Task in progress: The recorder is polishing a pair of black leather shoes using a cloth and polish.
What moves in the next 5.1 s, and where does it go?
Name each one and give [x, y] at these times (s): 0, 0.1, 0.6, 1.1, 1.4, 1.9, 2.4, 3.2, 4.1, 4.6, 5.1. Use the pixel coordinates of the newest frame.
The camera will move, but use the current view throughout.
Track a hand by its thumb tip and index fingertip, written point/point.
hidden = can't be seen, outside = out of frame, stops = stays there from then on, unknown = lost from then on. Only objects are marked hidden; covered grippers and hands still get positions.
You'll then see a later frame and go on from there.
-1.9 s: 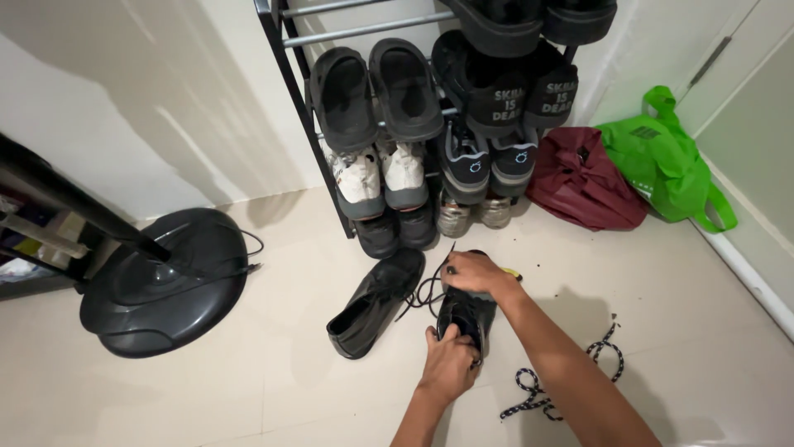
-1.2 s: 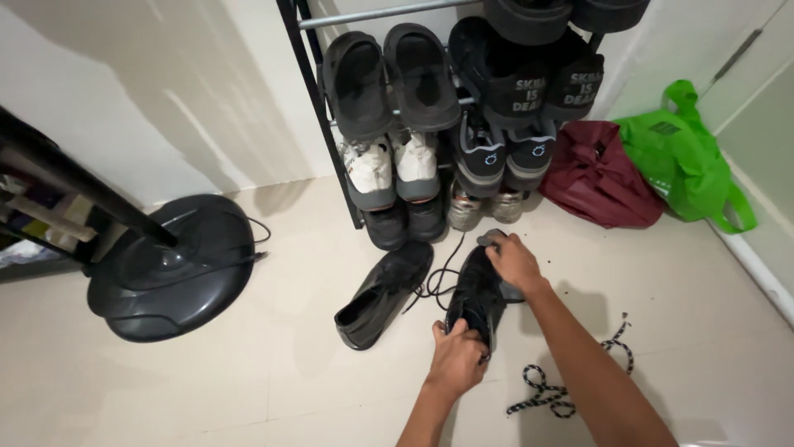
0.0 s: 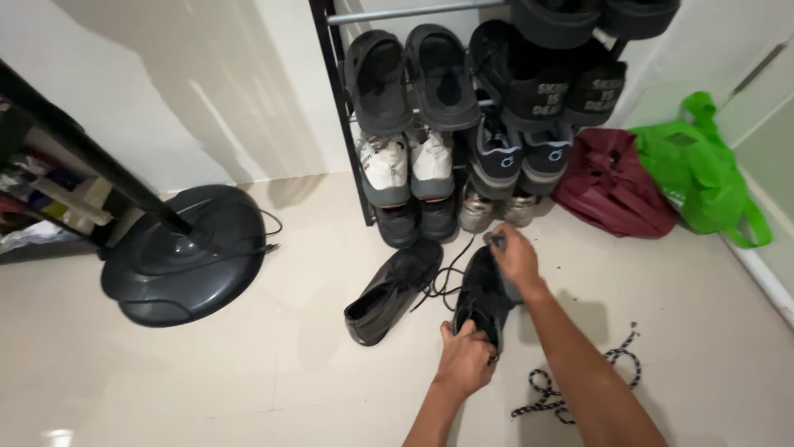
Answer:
grey and yellow polishing cloth: [501, 258] [498, 258] [505, 276] [500, 316] [496, 341] [496, 286] [481, 242] [509, 255] [507, 334] [504, 381] [492, 365]
left hand: [490, 366]/[492, 362] [490, 365]/[491, 362] [486, 363]/[488, 359] [483, 361]/[485, 357] [485, 358]/[488, 356] [488, 360]/[488, 358] [492, 364]/[492, 360] [492, 364]/[491, 362] [484, 357]/[488, 354] [487, 359]/[491, 353] [483, 353]/[485, 346]
right hand: [490, 244]/[495, 231] [486, 242]/[488, 232] [495, 293]/[490, 282] [502, 312]/[508, 297] [497, 336]/[497, 316] [490, 279]/[490, 266] [467, 256]/[464, 243] [481, 256]/[475, 240] [505, 298]/[504, 281] [501, 335]/[500, 330] [488, 311]/[486, 287]

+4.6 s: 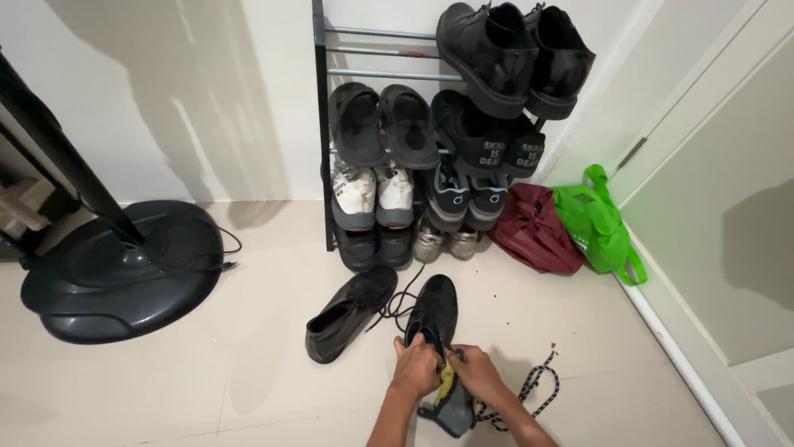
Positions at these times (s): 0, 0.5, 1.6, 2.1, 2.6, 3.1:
grey and yellow polishing cloth: [452, 397] [441, 384] [463, 308] [445, 314] [453, 312] [481, 328]
right hand: [449, 354]/[448, 351] [438, 334]/[436, 312] [454, 281]/[458, 269] [439, 308]/[429, 299] [443, 300]/[437, 287] [480, 321]/[480, 307]

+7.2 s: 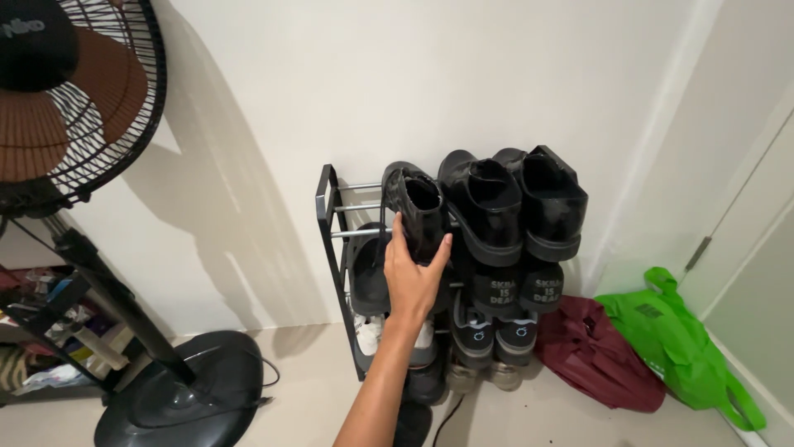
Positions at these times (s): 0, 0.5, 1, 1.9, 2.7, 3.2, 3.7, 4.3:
black leather lace-up shoe: [413, 425] [413, 425] outside outside outside stops
grey and yellow polishing cloth: hidden hidden hidden outside [481, 445] [471, 416] [472, 438] [473, 430]
left hand: [447, 238]/[394, 212] [408, 300]/[378, 281] outside outside outside outside stops

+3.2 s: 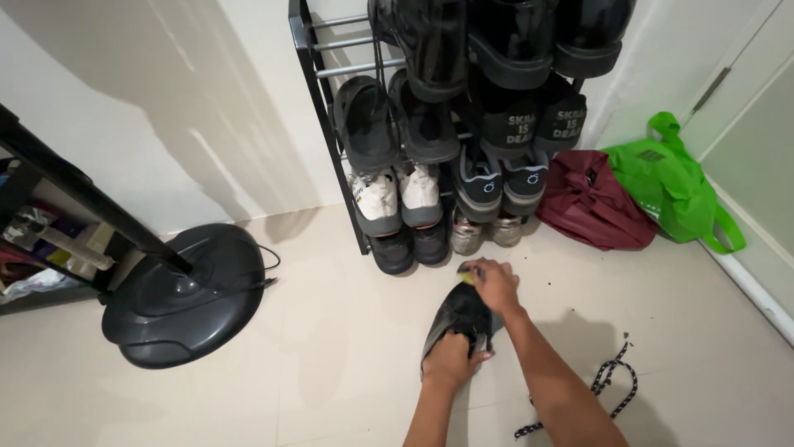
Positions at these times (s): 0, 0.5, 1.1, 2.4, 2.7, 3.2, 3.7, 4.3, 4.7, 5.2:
grey and yellow polishing cloth: [471, 277] [474, 294] [474, 288] [473, 298] [472, 274] [480, 302] [449, 296] [457, 293] [487, 293] [498, 322]
left hand: [491, 359]/[466, 349] [492, 357]/[469, 346] [494, 360]/[471, 350] [494, 358]/[470, 354] [491, 357]/[469, 352] [493, 356]/[471, 348] [492, 358]/[468, 351] [491, 355]/[469, 351] [486, 353]/[467, 348] [454, 319]/[444, 345]
right hand: [469, 276]/[462, 267] [479, 311]/[465, 299] [470, 294]/[462, 276] [471, 296]/[468, 276] [473, 273]/[478, 265] [492, 320]/[481, 300] [447, 301]/[440, 289] [460, 298]/[454, 286] [493, 291]/[498, 278] [518, 308]/[521, 293]

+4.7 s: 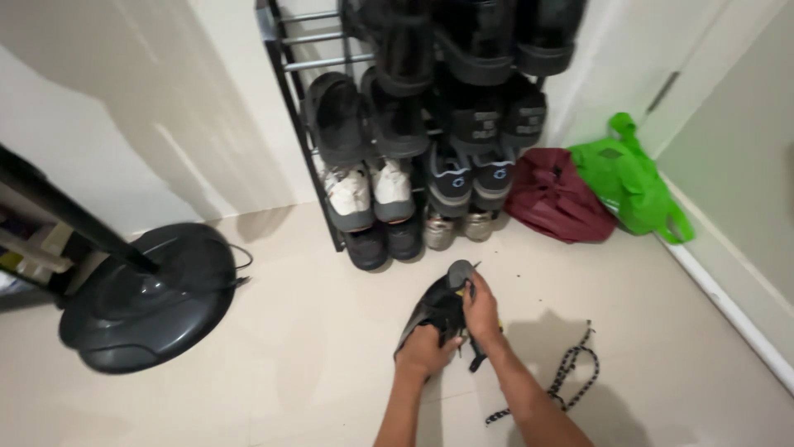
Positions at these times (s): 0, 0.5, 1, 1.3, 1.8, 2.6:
black leather lace-up shoe: [429, 318] [434, 318] [434, 299] [441, 300] stops
grey and yellow polishing cloth: [462, 283] [472, 311] [457, 336] [465, 324] [464, 305] [465, 303]
left hand: [461, 341]/[442, 337] [429, 310]/[420, 336] [410, 301]/[427, 314] [440, 298]/[447, 324] [446, 296]/[450, 318] [470, 295]/[469, 321]
right hand: [468, 281]/[472, 269] [491, 297]/[494, 283] [444, 370]/[438, 345] [450, 347]/[458, 320] [458, 321]/[461, 313] [469, 296]/[458, 298]

